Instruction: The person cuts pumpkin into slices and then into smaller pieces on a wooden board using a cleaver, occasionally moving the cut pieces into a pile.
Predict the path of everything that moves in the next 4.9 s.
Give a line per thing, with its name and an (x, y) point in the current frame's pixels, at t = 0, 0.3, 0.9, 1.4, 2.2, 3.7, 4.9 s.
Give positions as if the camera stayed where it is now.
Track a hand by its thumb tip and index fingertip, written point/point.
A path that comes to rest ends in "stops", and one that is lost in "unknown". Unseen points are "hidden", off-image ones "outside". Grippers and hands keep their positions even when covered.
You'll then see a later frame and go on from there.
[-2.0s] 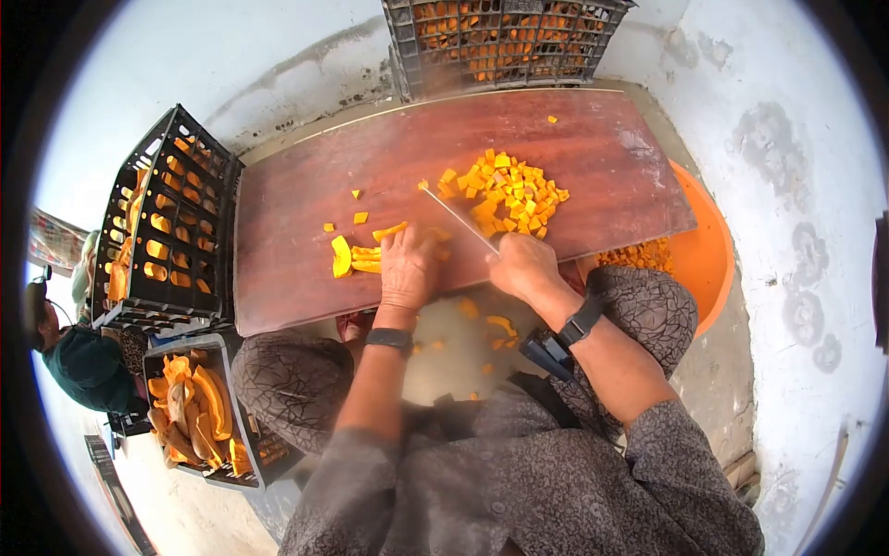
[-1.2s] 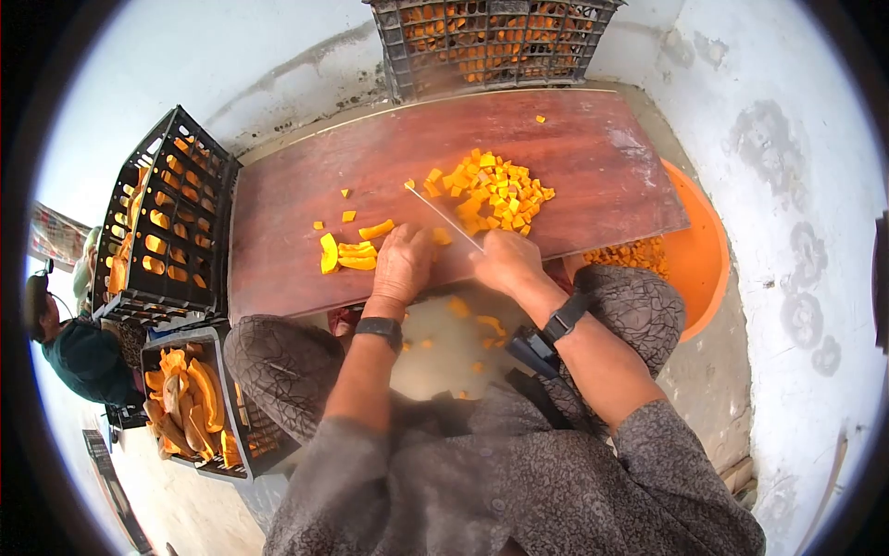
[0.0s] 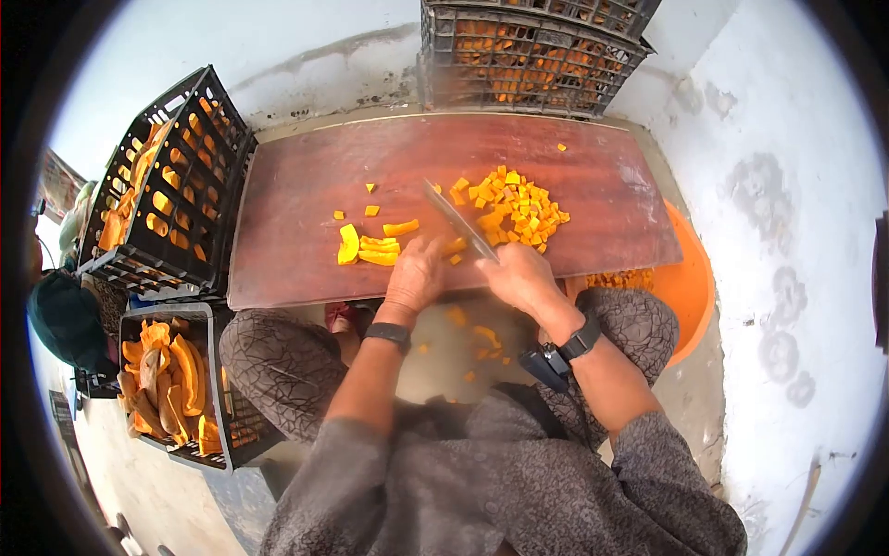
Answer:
right hand: (478, 263)/(496, 272) (479, 265)/(498, 273) (487, 276)/(503, 284) (495, 277)/(500, 280) (485, 261)/(501, 278) (479, 270)/(497, 285) (477, 263)/(489, 278)

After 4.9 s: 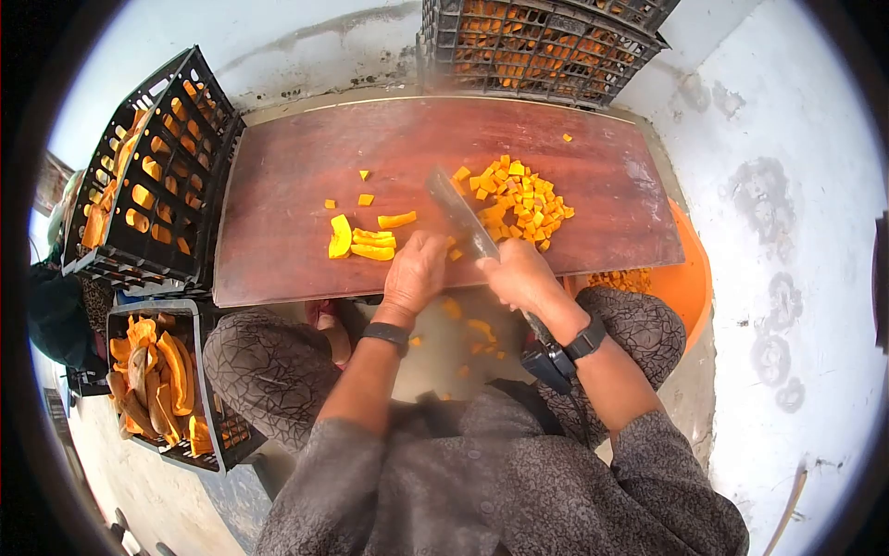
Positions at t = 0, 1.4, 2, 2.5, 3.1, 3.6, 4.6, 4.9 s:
steel cleaver: (463, 215) (446, 227) (450, 220) (459, 237) (479, 223) (478, 219) (457, 224) (465, 216)
single pumpkin strip: (397, 220) (397, 220) (397, 220) (396, 216) (423, 229) (443, 238) (446, 242) (447, 245)
left hand: (443, 253)/(450, 242) (452, 264)/(449, 248) (443, 255)/(443, 243) (415, 220)/(422, 197) (441, 240)/(442, 230) (435, 249)/(436, 234) (436, 253)/(436, 242) (438, 254)/(438, 244)
right hand: (480, 263)/(491, 279) (478, 281)/(477, 287) (471, 273)/(473, 283) (476, 280)/(491, 301) (491, 270)/(501, 279) (490, 268)/(500, 277) (487, 274)/(492, 282) (481, 259)/(490, 274)

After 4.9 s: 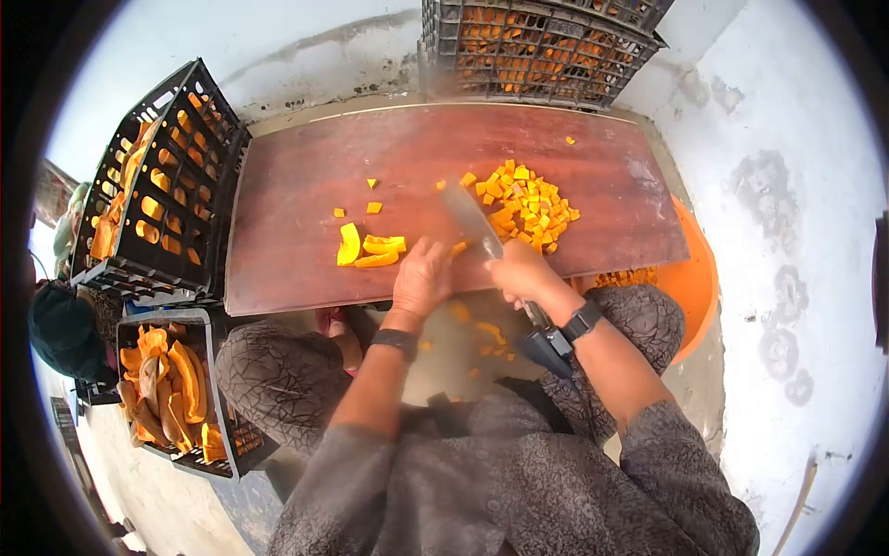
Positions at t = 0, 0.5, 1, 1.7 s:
steel cleaver: (472, 221) (468, 228) (464, 237) (469, 226)
right hand: (489, 264)/(498, 278) (488, 273)/(505, 291) (491, 284)/(508, 298) (485, 272)/(497, 289)

